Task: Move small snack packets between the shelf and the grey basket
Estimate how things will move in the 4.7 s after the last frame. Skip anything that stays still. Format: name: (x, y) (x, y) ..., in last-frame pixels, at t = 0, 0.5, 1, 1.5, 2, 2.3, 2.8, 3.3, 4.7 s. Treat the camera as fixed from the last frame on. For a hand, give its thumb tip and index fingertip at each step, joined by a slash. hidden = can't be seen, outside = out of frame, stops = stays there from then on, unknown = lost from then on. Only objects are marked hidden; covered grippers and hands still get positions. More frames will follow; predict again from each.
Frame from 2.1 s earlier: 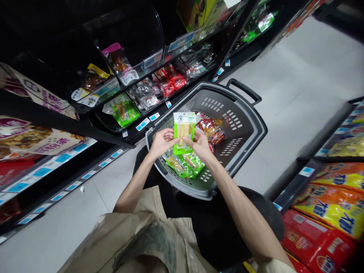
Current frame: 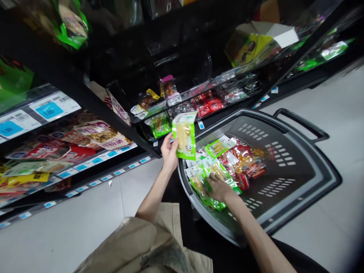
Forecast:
green and white snack packet: (185, 136) (162, 132) (162, 123) stops
green and white snack packet: hidden hidden (214, 171) (213, 170) (220, 151) (224, 150) (224, 149) (224, 149) (220, 136)
left hand: (177, 137)/(174, 131) (159, 130)/(157, 129) (196, 145)/(192, 133) (192, 145)/(192, 135) (204, 141)/(203, 133) (217, 155)/(215, 145) (215, 158)/(214, 146) (217, 159)/(214, 144) (206, 145)/(212, 141)
right hand: (208, 192)/(207, 177) (208, 193)/(207, 177) (207, 194)/(205, 176) (199, 185)/(202, 180) (217, 155)/(220, 150) (219, 155)/(223, 149) (218, 157)/(222, 150) (217, 159)/(220, 152) (212, 164)/(206, 155)

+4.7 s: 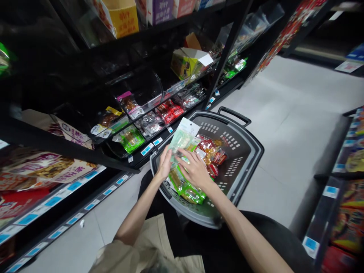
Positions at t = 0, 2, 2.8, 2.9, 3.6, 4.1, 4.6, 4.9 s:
green and white snack packet: (182, 139) (131, 142) (131, 137) stops
green and white snack packet: hidden hidden (178, 172) (178, 172) (184, 171) (194, 148) (187, 150) (186, 151)
left hand: (171, 149)/(176, 145) (134, 142)/(131, 143) (163, 153)/(160, 144) (163, 153)/(160, 144) (162, 153)/(159, 144) (172, 150)/(171, 144) (183, 160)/(180, 156) (184, 161)/(179, 157)
right hand: (181, 165)/(174, 159) (188, 192)/(184, 177) (180, 185)/(179, 169) (177, 185)/(177, 174) (175, 179)/(181, 171) (185, 155)/(191, 152) (182, 156)/(184, 153) (181, 157)/(183, 154)

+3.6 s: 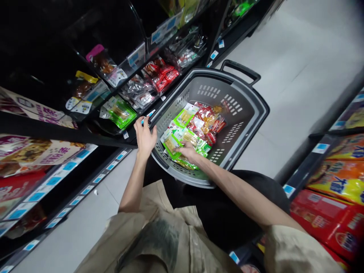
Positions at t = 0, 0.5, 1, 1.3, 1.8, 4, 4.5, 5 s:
green and white snack packet: (181, 142) (189, 116) (182, 119) (181, 121) (180, 121) (117, 128) (130, 136) (118, 112)
left hand: (155, 126)/(151, 116) (165, 121)/(164, 114) (179, 131)/(175, 127) (179, 132)/(174, 129) (176, 126)/(172, 123) (115, 131)/(112, 127) (135, 141)/(121, 135) (157, 125)/(157, 117)
right hand: (172, 150)/(178, 142) (180, 126)/(187, 122) (177, 127)/(179, 123) (175, 128)/(178, 124) (173, 128)/(177, 124) (190, 167)/(182, 157) unknown

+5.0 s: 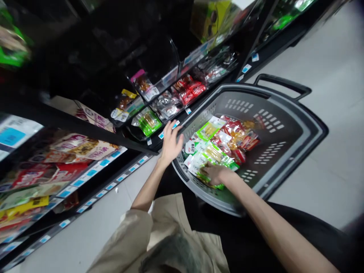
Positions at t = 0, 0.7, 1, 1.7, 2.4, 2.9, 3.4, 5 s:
green and white snack packet: (215, 154) (215, 154) (210, 156) (204, 152) (200, 131) (196, 130) (199, 132) (155, 135)
left hand: (181, 136)/(181, 129) (190, 145)/(194, 144) (191, 147)/(194, 144) (191, 146)/(195, 141) (201, 145)/(196, 139) (196, 145)/(193, 138) (200, 147)/(194, 140) (160, 137)/(164, 139)
right hand: (211, 186)/(202, 172) (210, 162)/(214, 147) (209, 164)/(213, 148) (208, 157)/(207, 155) (201, 138)/(203, 136) (195, 142)/(199, 138) (198, 143)/(201, 138) (203, 175)/(200, 167)

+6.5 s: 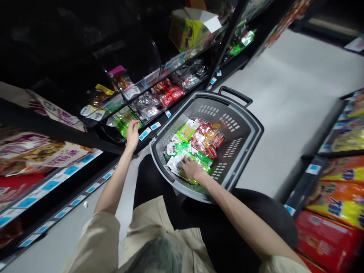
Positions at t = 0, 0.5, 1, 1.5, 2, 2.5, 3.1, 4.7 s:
green and white snack packet: hidden (187, 166) (187, 166) (185, 166) (194, 138) (187, 135) (185, 138) (187, 137)
left hand: (136, 124)/(139, 122) (186, 150)/(191, 147) (184, 151)/(187, 149) (184, 149)/(187, 146) (186, 145)/(183, 135) (184, 143)/(181, 140) (179, 145)/(175, 137) (183, 151)/(181, 137)
right hand: (183, 173)/(180, 165) (195, 165)/(193, 156) (189, 166)/(185, 154) (186, 167)/(185, 161) (189, 138)/(191, 134) (184, 142)/(185, 136) (180, 146)/(181, 140) (182, 143)/(187, 135)

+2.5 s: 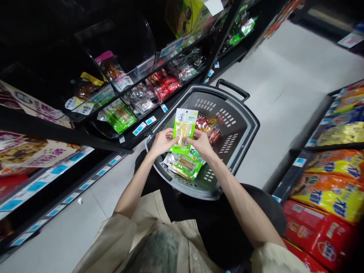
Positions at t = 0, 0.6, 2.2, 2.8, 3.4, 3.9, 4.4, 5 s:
green and white snack packet: (184, 130) (181, 134) (184, 132) (175, 124) (144, 124) (114, 139) (117, 125) (119, 115)
left hand: (180, 139)/(177, 136) (176, 141)/(172, 133) (179, 147)/(177, 132) (176, 136)/(172, 126) (153, 127)/(156, 122) (128, 135)/(130, 133) unknown
right hand: (181, 138)/(182, 131) (177, 142)/(178, 135) (179, 139)/(184, 130) (182, 136)/(184, 131) (182, 171)/(178, 160) (182, 171)/(178, 161) (185, 171)/(179, 161) (185, 170)/(178, 161)

